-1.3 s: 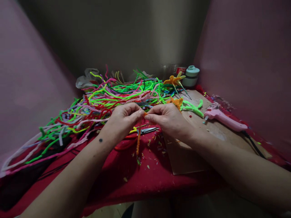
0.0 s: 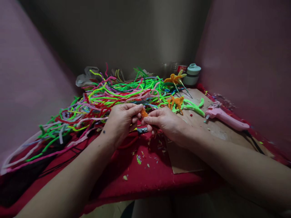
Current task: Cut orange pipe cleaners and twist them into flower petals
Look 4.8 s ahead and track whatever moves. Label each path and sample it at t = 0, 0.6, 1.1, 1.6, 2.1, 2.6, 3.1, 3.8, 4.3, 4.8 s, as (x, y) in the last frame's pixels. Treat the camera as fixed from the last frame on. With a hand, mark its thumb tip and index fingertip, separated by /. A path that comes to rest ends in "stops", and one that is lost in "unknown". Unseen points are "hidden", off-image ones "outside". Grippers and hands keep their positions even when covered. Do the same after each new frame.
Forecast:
orange pipe cleaner: (144, 114) (144, 115) (143, 117) (145, 120) (152, 103) (153, 104) (150, 107) (147, 111) stops
left hand: (144, 107)/(142, 112) (144, 108)/(140, 114) (145, 109)/(140, 114) (148, 113)/(146, 113) (150, 113)/(151, 110) (151, 115)/(157, 112) (148, 113)/(148, 114) (146, 117)/(146, 120) (145, 118)/(145, 120) (143, 121)/(142, 123)
right hand: (143, 120)/(146, 126) (141, 123)/(143, 128) (143, 117)/(143, 125) (143, 118)/(148, 122) (151, 107)/(155, 108) (152, 109)/(156, 110) (152, 117)/(155, 116) (145, 118)/(149, 118) (146, 117)/(149, 119) (145, 122)/(148, 121)

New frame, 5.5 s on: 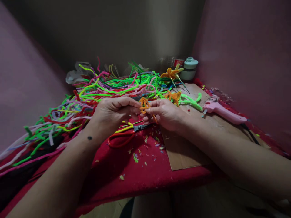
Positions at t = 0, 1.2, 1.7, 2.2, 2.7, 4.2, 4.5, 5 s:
orange pipe cleaner: (144, 106) (140, 103) (146, 104) (146, 106) (146, 104) (147, 103) (143, 101) (143, 98)
left hand: (138, 109)/(139, 109) (139, 117)/(146, 109) (141, 113)/(144, 102) (144, 115)/(141, 119) (148, 114)/(145, 102) (147, 109)/(144, 113) (141, 107)/(139, 111) (143, 110)/(141, 112)
right hand: (144, 112)/(146, 111) (144, 116)/(146, 113) (144, 111)/(143, 108) (142, 110)/(143, 113) (145, 105)/(144, 103) (146, 105)/(147, 108) (143, 113)/(148, 116) (149, 97)/(150, 100)

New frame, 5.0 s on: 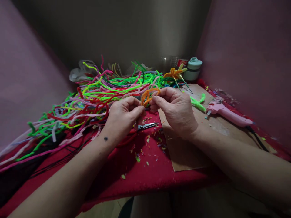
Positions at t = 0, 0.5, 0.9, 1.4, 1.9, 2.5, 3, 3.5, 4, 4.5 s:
orange pipe cleaner: (147, 97) (146, 99) (146, 98) (148, 101) (147, 105) (144, 107) (147, 109) (145, 110) (145, 106) (143, 106)
left hand: (146, 109)/(145, 111) (146, 109)/(145, 112) (145, 108)/(146, 111) (151, 110)/(148, 111) (151, 115)/(151, 115) (145, 106)/(143, 108) (147, 106)/(145, 106) (146, 108)/(144, 109) (147, 110)/(146, 111) (144, 110)/(143, 108)
right hand: (153, 96)/(154, 99) (147, 105)/(150, 110) (149, 100)/(149, 104) (150, 103)/(148, 101) (148, 107)/(147, 104) (144, 113)/(148, 118) (147, 116)/(148, 118) (144, 115)/(149, 123) (145, 113)/(149, 117) (143, 113)/(147, 117)

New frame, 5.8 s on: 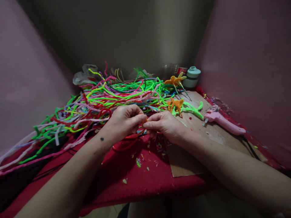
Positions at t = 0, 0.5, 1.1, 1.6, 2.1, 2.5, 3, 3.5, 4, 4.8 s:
orange pipe cleaner: (145, 121) (146, 123) (152, 110) (156, 105) (153, 106) (149, 107) (152, 113) (151, 111) (152, 113) (149, 113)
left hand: (147, 117)/(143, 121) (150, 117)/(146, 123) (145, 120)/(146, 125) (137, 106)/(136, 112) (155, 114)/(154, 117) (149, 113)/(149, 114) (149, 117)/(150, 119) (146, 116)/(147, 118) (147, 118)/(149, 121) (148, 120)/(149, 123)
right hand: (143, 126)/(147, 132) (143, 127)/(147, 129) (148, 115)/(153, 120) (153, 107)/(154, 109) (149, 111)/(148, 111) (152, 112)/(152, 114) (153, 117)/(154, 117) (153, 116)/(154, 115) (153, 117)/(151, 117) (149, 120)/(150, 121)

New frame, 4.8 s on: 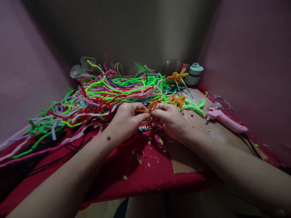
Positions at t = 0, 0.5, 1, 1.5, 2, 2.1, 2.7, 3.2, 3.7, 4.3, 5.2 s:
orange pipe cleaner: (151, 108) (153, 106) (151, 104) (149, 107) (147, 108) (147, 108) (148, 110) (149, 110) (156, 103) (160, 101) (155, 105)
left hand: (150, 116)/(151, 118) (151, 113)/(153, 115) (151, 111)/(149, 112) (148, 104)/(147, 101) (151, 111)/(148, 110) (150, 111)/(148, 109) (152, 112)/(149, 114) (150, 111)/(151, 113) (150, 110)/(148, 112) (155, 112)/(154, 111) (144, 105)/(143, 105)
right hand: (152, 115)/(153, 116) (152, 114)/(154, 115) (152, 112)/(152, 113) (151, 114)/(152, 120) (146, 119)/(148, 122) (146, 119)/(149, 121) (147, 119)/(151, 124) (147, 120)/(151, 125) (151, 109)/(155, 112) (155, 103)/(158, 105) (151, 109)/(158, 115)

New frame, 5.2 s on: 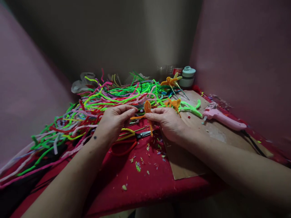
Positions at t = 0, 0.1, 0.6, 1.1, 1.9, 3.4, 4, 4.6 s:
orange pipe cleaner: (148, 111) (146, 113) (142, 121) (142, 122) (142, 125) (142, 117) stops
left hand: (138, 112)/(138, 113) (140, 112)/(141, 112) (144, 116)/(141, 118) (145, 116)/(142, 118) (145, 119)/(142, 122) (145, 119)/(145, 121) stops
right hand: (144, 115)/(152, 121) (143, 118)/(148, 123) (141, 123)/(143, 131) (140, 128)/(143, 131) (138, 130)/(143, 135) (142, 125)/(145, 127) (143, 126)/(147, 129) (143, 128)/(148, 132)

